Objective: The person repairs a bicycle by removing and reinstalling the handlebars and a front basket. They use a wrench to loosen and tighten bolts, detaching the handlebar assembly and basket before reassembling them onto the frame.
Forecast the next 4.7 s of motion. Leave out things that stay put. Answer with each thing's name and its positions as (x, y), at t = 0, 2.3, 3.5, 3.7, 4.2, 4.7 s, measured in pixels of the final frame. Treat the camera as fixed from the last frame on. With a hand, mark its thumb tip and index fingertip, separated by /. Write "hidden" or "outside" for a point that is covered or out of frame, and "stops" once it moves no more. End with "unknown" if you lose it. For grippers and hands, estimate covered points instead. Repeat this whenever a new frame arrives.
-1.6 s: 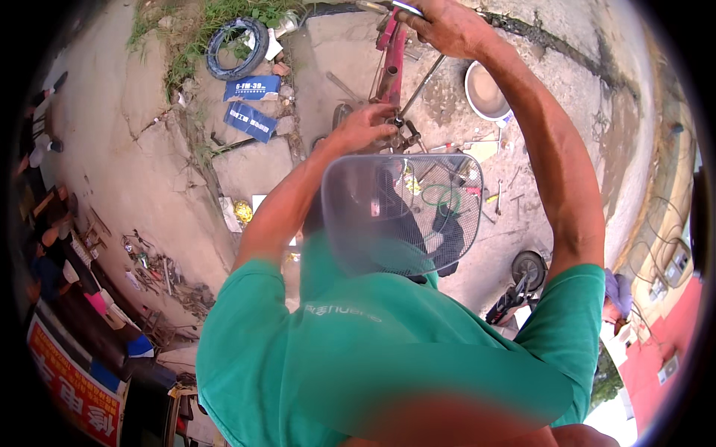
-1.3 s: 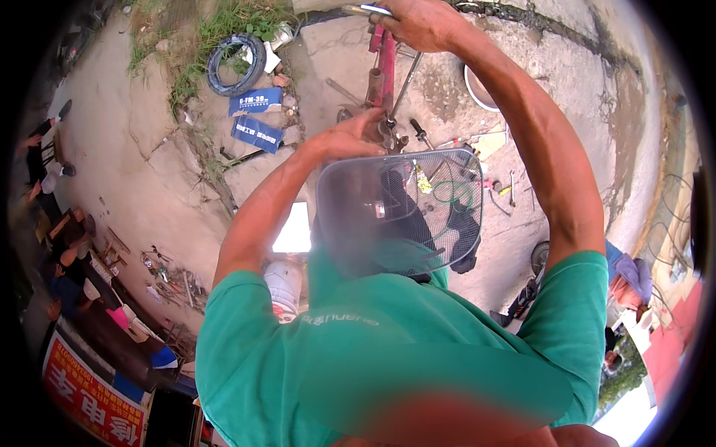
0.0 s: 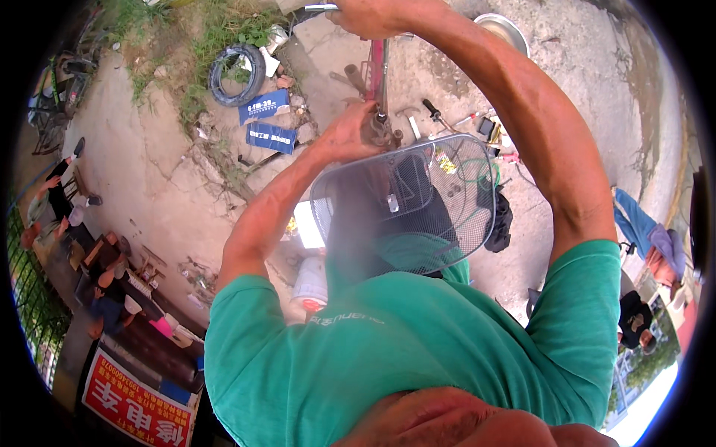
rusty handlebar with stem and black grip: (461, 145) (451, 134) (579, 177) (622, 191) (524, 73) (496, 46)
grey wire mesh basket: (403, 207) (292, 192) (407, 189) (420, 191) (424, 195) (425, 197)
metal T-handle socket wrench: (384, 67) (424, 143) hidden hidden hidden hidden
spoked front wheel with fork: hidden (373, 167) hidden hidden hidden (353, 150)
left hand: (389, 147)/(383, 104) (286, 165)/(258, 137) (375, 139)/(369, 105) (393, 143)/(384, 108) (390, 135)/(384, 105) (392, 136)/(389, 105)
right hand: (346, 13)/(356, 18) (444, 160)/(452, 153) (568, 180)/(575, 176) (609, 186)/(617, 176) (491, 84)/(506, 53) (460, 60)/(464, 25)

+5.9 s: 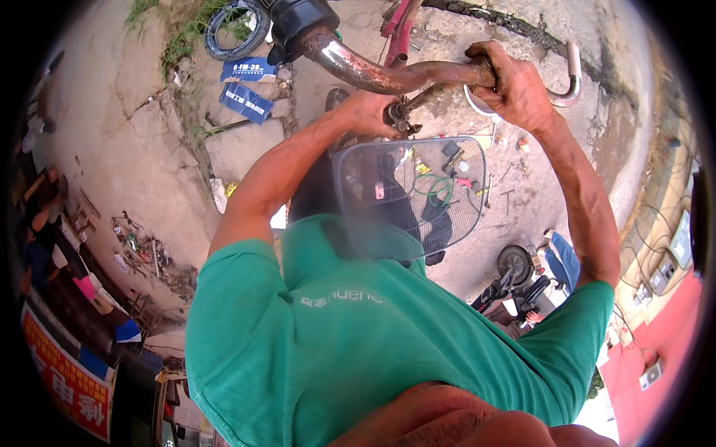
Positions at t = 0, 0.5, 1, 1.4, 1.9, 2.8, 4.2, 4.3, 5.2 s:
rusty handlebar with stem and black grip: (483, 74) (482, 60) (481, 48) (497, 61) (475, 50) (490, 72) (432, 73) (430, 73) (441, 69)
grey wire mesh basket: (411, 199) (409, 198) (408, 197) (407, 196) (408, 194) (409, 190) (410, 177) (410, 180) (399, 185)
spoked front wheel with fork: (352, 136) (353, 136) (352, 136) (353, 135) (354, 135) (353, 130) hidden hidden (339, 158)
left hand: (395, 136)/(402, 103) (394, 135)/(399, 106) (393, 134)/(399, 103) (393, 134)/(399, 103) (390, 134)/(395, 103) (396, 128)/(402, 100) (391, 114)/(403, 83) (393, 115)/(396, 87) (370, 102)/(367, 72)
right hand: (475, 85)/(472, 51) (474, 73)/(475, 44) (470, 60)/(473, 38) (482, 69)/(487, 45) (465, 62)/(468, 35) (477, 83)/(481, 48) (433, 83)/(438, 60) (429, 84)/(438, 62) (434, 75)/(431, 54)

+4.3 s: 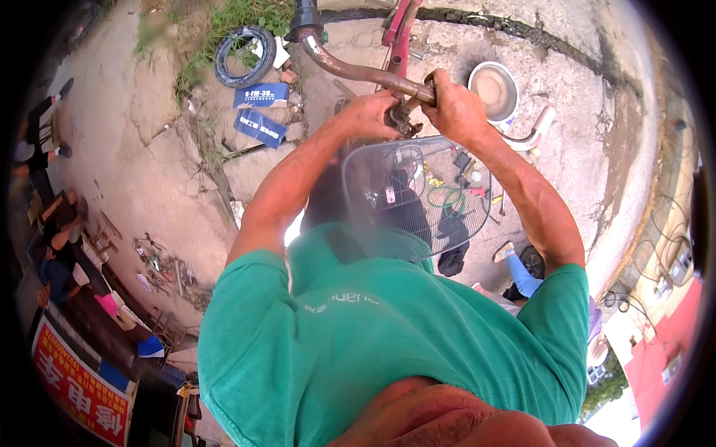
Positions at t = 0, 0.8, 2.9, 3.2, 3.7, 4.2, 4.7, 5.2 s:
rusty handlebar with stem and black grip: (427, 94) (439, 87) (421, 101) (419, 97) (410, 96) stops
grey wire mesh basket: (416, 198) (406, 204) (406, 204) (401, 204) (383, 195) (375, 197) stops
left hand: (398, 136)/(399, 108) (375, 126)/(370, 96) (326, 119)/(321, 89) (354, 104)/(354, 80) (359, 109)/(340, 99) (352, 102)/(334, 93) stops
right hand: (428, 104)/(434, 82) (432, 95)/(427, 75) (425, 102)/(426, 77) (419, 105)/(428, 85) (405, 107)/(416, 84) (421, 135)/(420, 123) (387, 104)/(385, 96) (387, 92)/(388, 101)

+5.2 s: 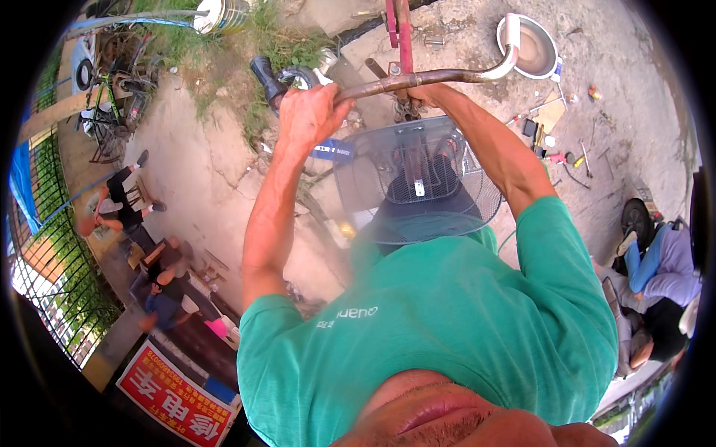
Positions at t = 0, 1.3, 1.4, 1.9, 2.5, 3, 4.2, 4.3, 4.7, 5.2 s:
rusty handlebar with stem and black grip: (399, 80) (398, 86) (398, 86) (402, 81) (402, 81) (397, 77) (382, 77) stops
left hand: (350, 104)/(333, 103) (401, 113)/(402, 116) (399, 117)/(400, 120) (402, 115)/(392, 94) (394, 92)/(383, 80) (394, 92)/(382, 79) (366, 91)/(353, 86) stops
right hand: (392, 84)/(398, 91) (386, 76)/(392, 88) (390, 85)/(395, 95) (428, 97)/(434, 100) (446, 107)/(448, 103) (441, 125)/(440, 112) (396, 68)/(416, 63) stops

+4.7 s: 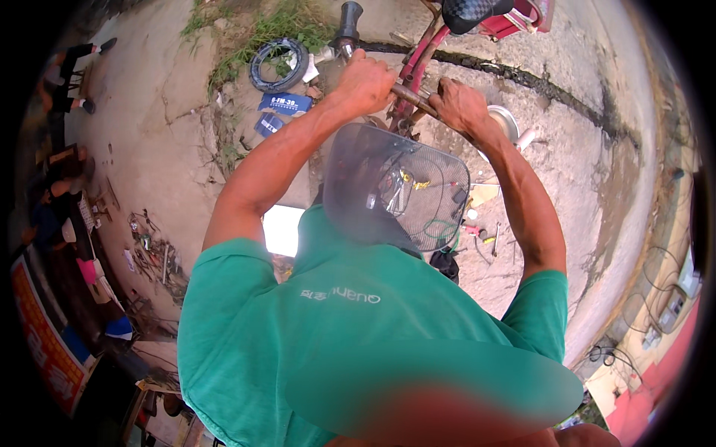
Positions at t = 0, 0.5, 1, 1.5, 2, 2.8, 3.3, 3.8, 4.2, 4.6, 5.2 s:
rusty handlebar with stem and black grip: (409, 96) (408, 95) (408, 97) (406, 97) (414, 98) (405, 96) (410, 101) (413, 108) (411, 110) (402, 128) (410, 154)
grey wire mesh basket: (396, 188) (396, 188) (395, 187) (394, 186) (397, 185) (394, 190) (382, 193) (381, 193) (380, 193) (369, 198) (373, 219)
spoked front wheel with fork: hidden hidden hidden hidden hidden hidden hidden hidden hidden (383, 217) (392, 232)
left hand: (389, 95)/(383, 83) (391, 96)/(384, 83) (389, 95)/(383, 84) (389, 96)/(383, 84) (391, 98)/(385, 86) (390, 96)/(383, 86) (385, 95)/(382, 81) (389, 99)/(390, 82) (379, 104)/(377, 85) (338, 228)/(318, 206) (342, 248)/(330, 231)
right hand: (431, 92)/(441, 97) (431, 96)/(442, 100) (430, 96)/(442, 100) (426, 96)/(440, 104) (430, 96)/(444, 102) (431, 98)/(441, 97) (457, 106)/(463, 118) (444, 328)/(439, 330) (435, 295)/(431, 299) (449, 291)/(446, 293) (453, 286)/(451, 289)

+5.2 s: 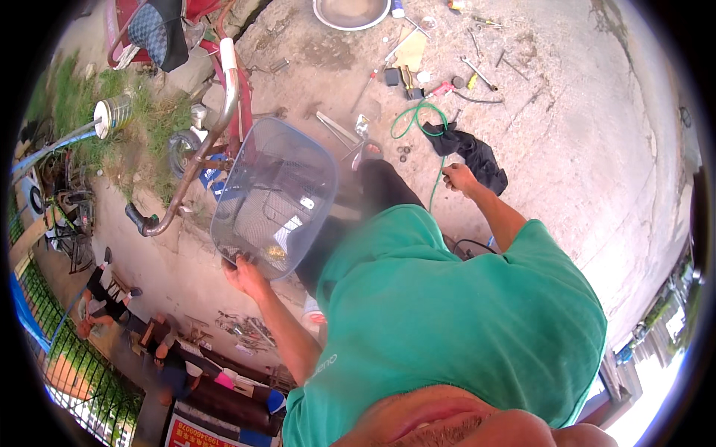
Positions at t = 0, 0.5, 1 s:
grey wire mesh basket: (274, 199) (274, 182) (296, 142)
left hand: (238, 255)/(227, 250) (233, 246)/(222, 245) (344, 285)/(344, 281)
right hand: (442, 169)/(445, 174) (456, 173)/(457, 178) (475, 180)/(478, 182)

